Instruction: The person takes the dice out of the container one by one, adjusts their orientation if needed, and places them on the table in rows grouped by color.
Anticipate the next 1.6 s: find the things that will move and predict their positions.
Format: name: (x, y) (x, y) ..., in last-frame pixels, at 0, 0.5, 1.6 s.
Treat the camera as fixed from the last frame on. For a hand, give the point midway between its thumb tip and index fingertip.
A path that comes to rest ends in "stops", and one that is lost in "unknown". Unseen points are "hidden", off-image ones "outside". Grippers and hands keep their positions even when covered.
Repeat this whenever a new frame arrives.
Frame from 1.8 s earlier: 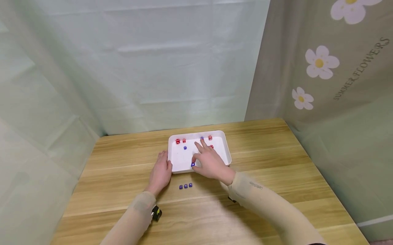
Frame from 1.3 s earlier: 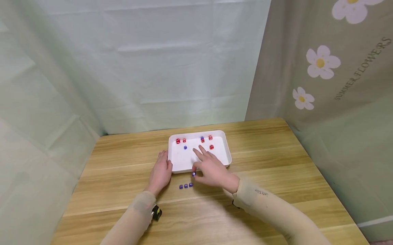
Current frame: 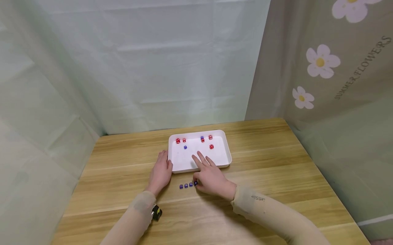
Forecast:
right hand: (190, 185) (190, 185) (182, 163)

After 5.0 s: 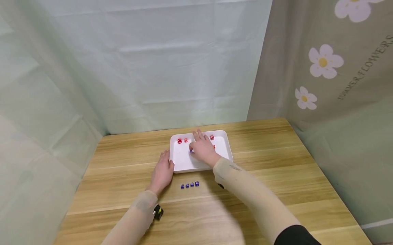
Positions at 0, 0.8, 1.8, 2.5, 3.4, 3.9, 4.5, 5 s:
small blue die: (191, 150) (194, 160) (200, 175) (203, 182) stops
right hand: (184, 153) (187, 163) (194, 176) (196, 184) (196, 184) (197, 184) (196, 184) (195, 179)

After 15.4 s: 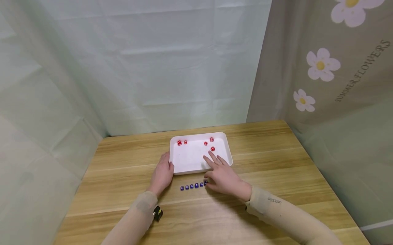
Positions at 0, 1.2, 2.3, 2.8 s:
right hand: (200, 183) (205, 157) (207, 148) unknown

